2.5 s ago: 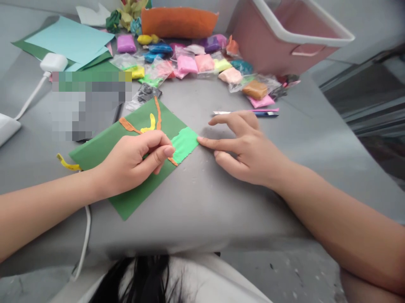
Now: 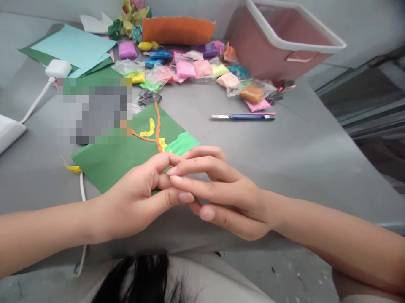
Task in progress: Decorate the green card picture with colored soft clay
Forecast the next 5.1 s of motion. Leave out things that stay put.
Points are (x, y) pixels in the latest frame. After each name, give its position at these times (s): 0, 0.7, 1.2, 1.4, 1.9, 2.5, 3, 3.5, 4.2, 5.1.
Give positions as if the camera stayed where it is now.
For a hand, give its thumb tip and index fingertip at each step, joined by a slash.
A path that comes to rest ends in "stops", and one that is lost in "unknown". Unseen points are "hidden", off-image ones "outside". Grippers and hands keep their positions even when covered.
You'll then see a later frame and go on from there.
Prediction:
green card with clay picture: (134, 157) (134, 157) (134, 156) (152, 146) (168, 145) (180, 132) (177, 143) stops
left hand: (194, 191)/(192, 183) (170, 145)/(157, 156) (169, 148)/(156, 157) (167, 144)/(156, 152) (159, 157)/(152, 162) (159, 147)/(160, 150) (179, 159)/(173, 144) (172, 143)/(168, 141) (148, 122)/(147, 123) (173, 173)/(174, 159)
right hand: (201, 217)/(170, 188) (197, 183)/(182, 135) (191, 187)/(179, 153) (193, 191)/(187, 158) (203, 129)/(198, 122) (194, 119)/(200, 124) (170, 175)/(166, 161) (185, 162)/(179, 163) (138, 184)/(135, 194) (201, 157)/(198, 156)

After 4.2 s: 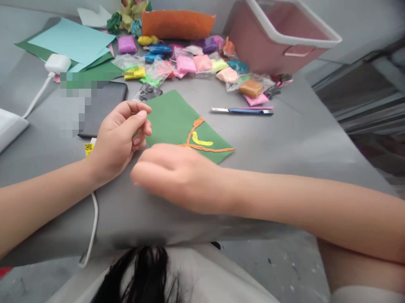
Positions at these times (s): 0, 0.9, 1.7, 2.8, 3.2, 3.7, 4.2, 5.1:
left hand: (151, 115)/(149, 116) (175, 165)/(176, 151) (176, 166)/(178, 149) (186, 158)/(183, 146) (191, 163)/(186, 145) (200, 153)/(185, 144) (174, 144)/(174, 142) (177, 164)/(180, 153)
right hand: (143, 173)/(140, 184) (203, 148)/(200, 148) unknown

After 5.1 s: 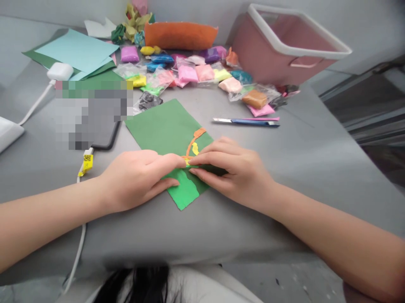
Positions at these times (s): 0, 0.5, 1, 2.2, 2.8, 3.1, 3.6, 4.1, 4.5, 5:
green card with clay picture: (178, 148) (178, 148) (178, 148) (178, 148) (178, 148) (178, 148) (185, 156) (188, 154) (188, 149) (156, 134)
small bit of green clay: (189, 167) (189, 166) (190, 165) (189, 162) (192, 166) (194, 169) (197, 172) (198, 172) (199, 172) (190, 156)
left hand: (175, 179)/(179, 166) (173, 178)/(181, 169) (174, 177)/(181, 173) (173, 178)/(182, 171) (173, 179)/(184, 165) (174, 178)/(183, 165) (174, 180)/(171, 153) (173, 180)/(170, 158) (168, 156)/(161, 130) (129, 127)/(130, 125)
right hand: (194, 167)/(190, 166) (198, 165)/(190, 167) (199, 162)/(192, 164) (206, 162)/(189, 160) (211, 166)/(191, 165) (212, 170)/(193, 174) (225, 158)/(209, 163) (213, 138)/(213, 122) (212, 141)/(210, 123) (215, 135)/(213, 114)

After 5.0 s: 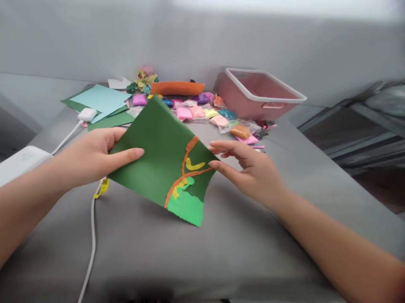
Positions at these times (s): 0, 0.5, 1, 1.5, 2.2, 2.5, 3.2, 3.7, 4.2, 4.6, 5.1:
green card with clay picture: (163, 162) (148, 161) (156, 149) (167, 207) (168, 210) stops
small bit of green clay: (190, 180) (176, 176) (182, 177) (188, 178) (183, 177) (183, 177) (183, 177) (183, 177) (183, 177) (183, 177) hidden
left hand: (144, 157)/(142, 154) (137, 143)/(132, 150) (128, 144)/(139, 122) (127, 125)/(118, 138) (187, 233)/(179, 206) (183, 228)/(179, 206) (179, 225)/(179, 206) (180, 227)/(179, 207) stops
right hand: (211, 163)/(208, 146) (203, 163)/(203, 147) (204, 171)/(190, 161) (199, 171)/(195, 159) (210, 195)/(199, 194) (207, 195)/(195, 190) (204, 197)/(196, 193) (204, 196)/(198, 195) (203, 190)/(198, 191) (202, 191)/(194, 190) (208, 187)/(194, 186)

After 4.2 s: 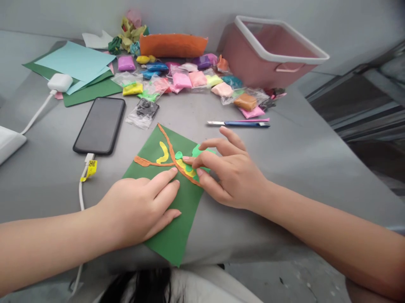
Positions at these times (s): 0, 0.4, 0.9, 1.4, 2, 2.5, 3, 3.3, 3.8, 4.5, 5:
right hand: (200, 169)/(195, 170) (199, 169)/(190, 169) (205, 164)/(191, 165) (206, 164)/(191, 163) (209, 168)/(195, 170) (205, 178)/(189, 173) (205, 166)/(192, 168) (206, 164)/(196, 167) (204, 167)/(192, 166) (209, 159)/(194, 153) (202, 163)/(184, 162)

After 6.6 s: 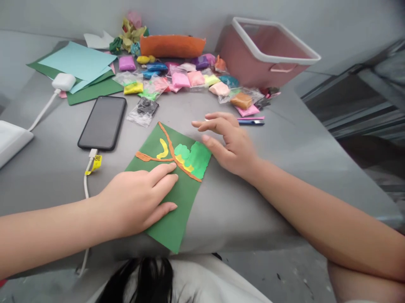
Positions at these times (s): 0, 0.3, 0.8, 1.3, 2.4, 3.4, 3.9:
green card with clay picture: (162, 183) (153, 186) (144, 184) stops
left hand: (170, 199)/(171, 180) (166, 183)/(165, 174) (179, 161)/(172, 142) (187, 170)/(181, 154) (177, 152)/(173, 148) (169, 136)/(173, 145) (166, 133)/(170, 144)
right hand: (203, 138)/(196, 132) (200, 144)/(194, 142) (189, 155)/(190, 154) (188, 170)/(185, 170) (200, 141)/(193, 138) (199, 145)/(199, 144) (203, 144)/(207, 152)

